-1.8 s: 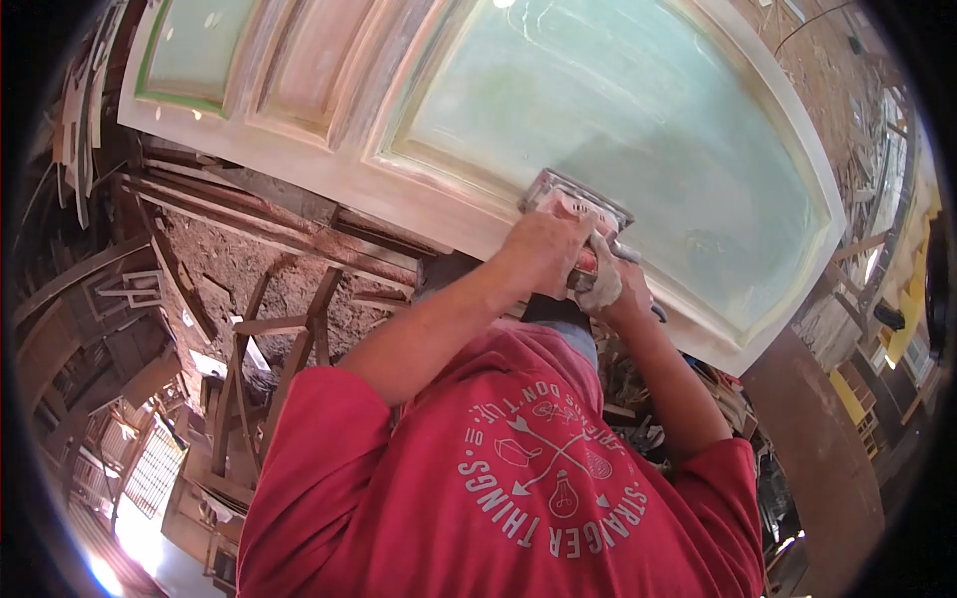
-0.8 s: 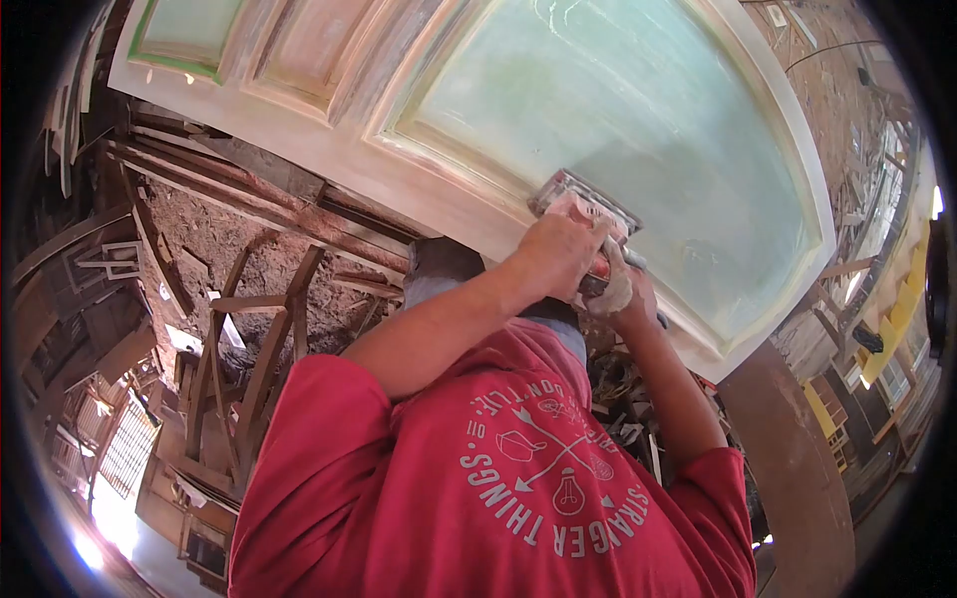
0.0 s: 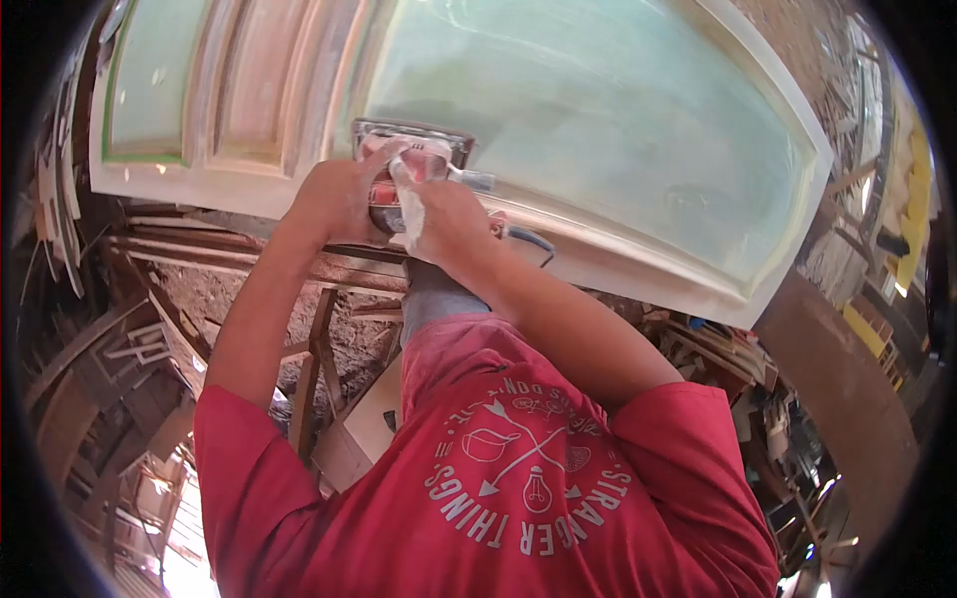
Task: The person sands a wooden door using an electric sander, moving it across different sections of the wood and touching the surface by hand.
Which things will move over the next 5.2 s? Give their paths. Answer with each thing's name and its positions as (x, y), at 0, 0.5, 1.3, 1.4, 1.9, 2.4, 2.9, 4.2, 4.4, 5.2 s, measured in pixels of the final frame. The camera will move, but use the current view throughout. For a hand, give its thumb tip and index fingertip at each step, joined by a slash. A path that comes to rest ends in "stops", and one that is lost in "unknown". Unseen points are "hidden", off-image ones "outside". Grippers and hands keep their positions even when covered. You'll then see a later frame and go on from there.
red electric sander: (407, 172) (480, 192) (497, 195) (503, 196) (499, 192) (501, 193) (473, 191) (706, 280) (733, 291) (693, 269)
left hand: (384, 232)/(401, 141) (458, 251)/(474, 168) (486, 234)/(498, 186) (492, 235)/(505, 187) (484, 236)/(503, 175) (487, 257)/(503, 172) (447, 264)/(467, 160) (696, 318)/(713, 263) (724, 324)/(739, 280) (681, 307)/(701, 250)
right hand: (413, 227)/(403, 197) (478, 249)/(478, 192) (498, 240)/(504, 190) (501, 243)/(510, 192) (512, 243)/(508, 189) (506, 261)/(506, 191) (479, 255)/(465, 202) (697, 311)/(704, 279) (727, 323)/(733, 288) (691, 306)/(690, 272)

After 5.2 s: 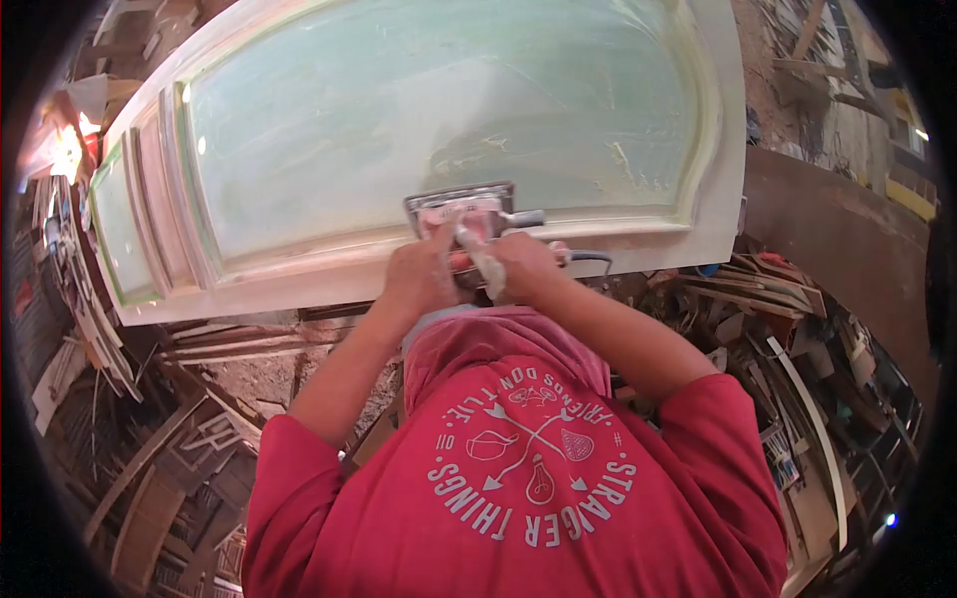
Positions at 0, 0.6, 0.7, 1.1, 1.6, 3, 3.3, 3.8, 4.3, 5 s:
red electric sander: (462, 235) (504, 226) (532, 228) (648, 221) (654, 221) (555, 223) (565, 218) (678, 180) (704, 99) (586, 207)
left hand: (466, 288)/(453, 208) (495, 276)/(495, 199) (525, 276)/(526, 202) (644, 270)/(641, 201) (649, 265)/(649, 199) (547, 276)/(545, 197) (568, 267)/(552, 187) (683, 215)/(667, 170) (716, 122)/(703, 84) (590, 196)/(567, 192)
right hand: (489, 281)/(463, 241) (530, 272)/(509, 239) (559, 270)/(541, 241) (663, 262)/(649, 225) (672, 263)/(655, 218) (572, 261)/(558, 237) (578, 251)/(567, 219) (679, 210)/(679, 166) (702, 114)/(707, 83) (599, 237)/(589, 194)

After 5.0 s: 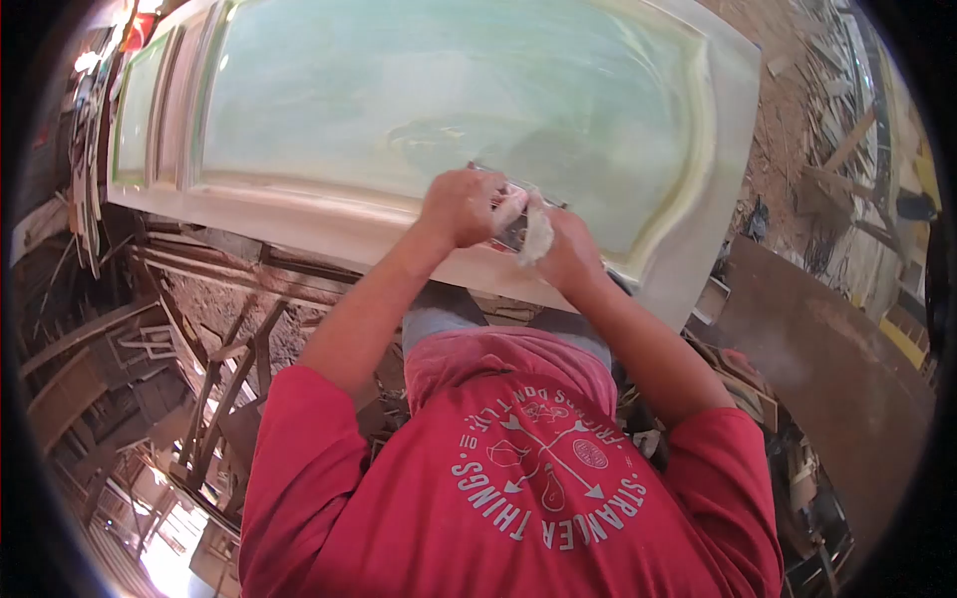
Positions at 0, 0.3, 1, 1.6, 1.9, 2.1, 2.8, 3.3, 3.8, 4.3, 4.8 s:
red electric sander: (516, 212) (356, 180) (377, 186) (450, 208) (327, 178) (263, 168) (203, 165) (330, 169) (540, 205) (486, 194) (304, 178)
left hand: (519, 199)/(502, 191) (345, 161)/(340, 162) (356, 167)/(360, 155) (442, 194)/(442, 196) (313, 168)/(319, 171) (252, 161)/(255, 157) (177, 162)/(185, 154) (307, 160)/(315, 157) (544, 198)/(540, 196) (480, 189)/(486, 180) (282, 173)/(291, 162)
right hand: (522, 248)/(525, 201) (357, 201)/(358, 166) (370, 221)/(368, 162) (456, 250)/(454, 194) (337, 214)/(335, 169) (274, 198)/(272, 161) (195, 185)/(194, 160) (319, 199)/(319, 151) (530, 248)/(547, 196) (485, 237)/(493, 191) (305, 202)/(298, 173)

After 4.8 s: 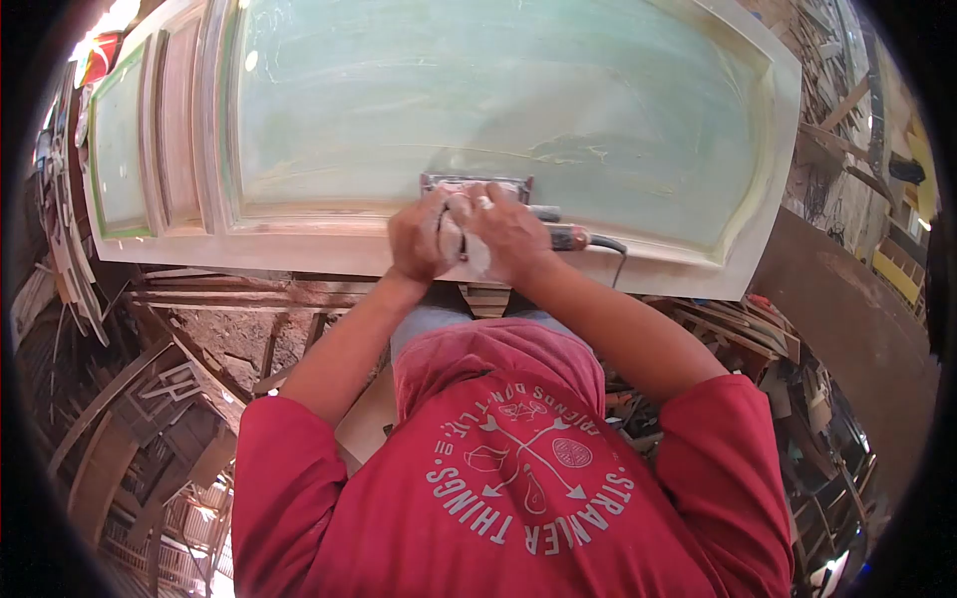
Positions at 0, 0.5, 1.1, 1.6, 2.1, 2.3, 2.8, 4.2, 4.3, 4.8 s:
red electric sander: (476, 215) (406, 206) (686, 219) (759, 171) (679, 85) (678, 54) outside (266, 148) (295, 141) (387, 127)
left hand: (453, 214)/(454, 197) (353, 205)/(356, 196) (693, 212)/(681, 203) (630, 189)/(634, 143) (431, 123)/(383, 87) (319, 125)/(268, 109) (270, 132)/(227, 122) (244, 184)/(217, 136) (269, 173)/(248, 116) (419, 120)/(357, 67)
right hand: (472, 241)/(459, 207) (382, 231)/(366, 198) (660, 237)/(687, 202) (765, 168)/(783, 172) (686, 75)/(716, 83) (677, 36)/(712, 48) outside (270, 176)/(264, 122) (289, 170)/(286, 112) (389, 117)/(383, 95)

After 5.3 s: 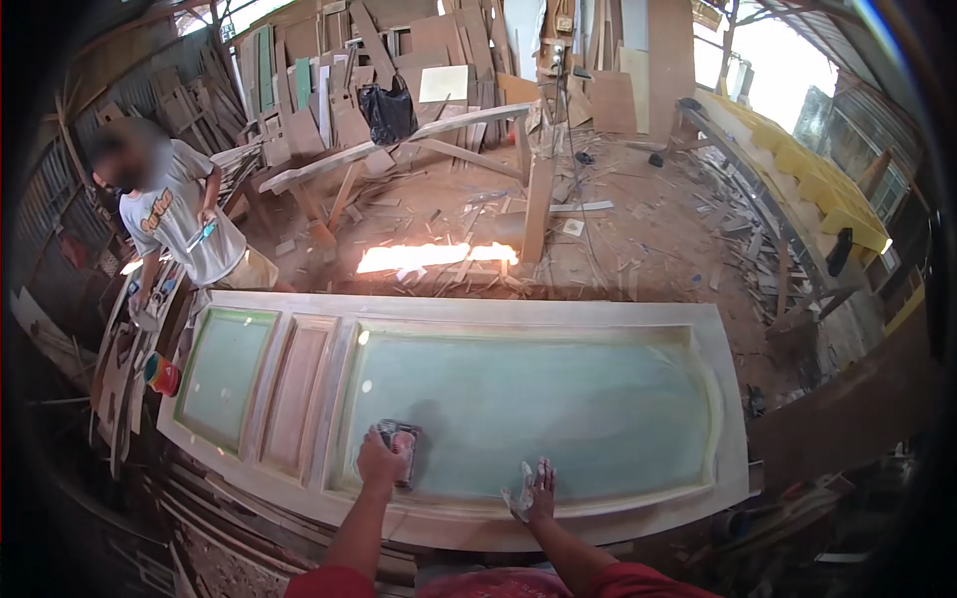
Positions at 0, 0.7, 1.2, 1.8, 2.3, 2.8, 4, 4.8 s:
red electric sander: (398, 447) (372, 413) (333, 412) (325, 457) (329, 431) (332, 454) (348, 438) (328, 447)
left hand: (402, 444)/(371, 425) (375, 407)/(350, 399) (328, 397)/(317, 398) (324, 449)/(317, 443) (320, 424)/(314, 416) (318, 443)/(311, 434) (333, 426)/(328, 419) (314, 440)/(305, 433)
right hand: (503, 489)/(526, 463) (504, 489)/(520, 466) (470, 482)/(493, 470) (444, 486)/(453, 465) (463, 488)/(486, 474) stops

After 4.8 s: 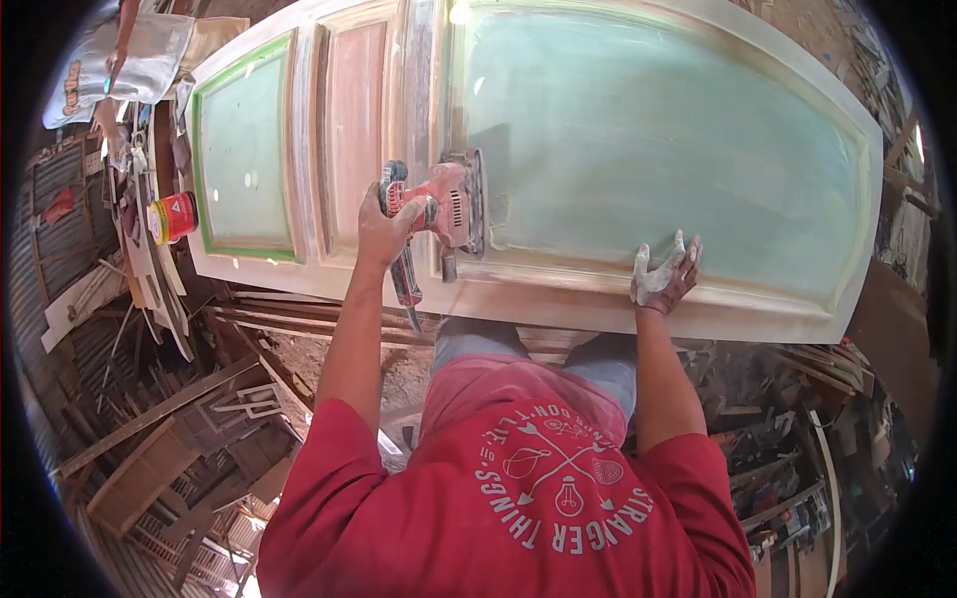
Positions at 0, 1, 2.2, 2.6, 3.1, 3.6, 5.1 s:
red electric sander: (444, 203) (450, 145) (456, 48) (456, 36) (455, 64) (452, 126) (447, 221)
left hand: (420, 200)/(399, 190) (426, 130)/(407, 124) (426, 23)/(418, 33) outside/(426, 11) (421, 38)/(418, 46) (423, 109)/(404, 106) (421, 213)/(404, 200)

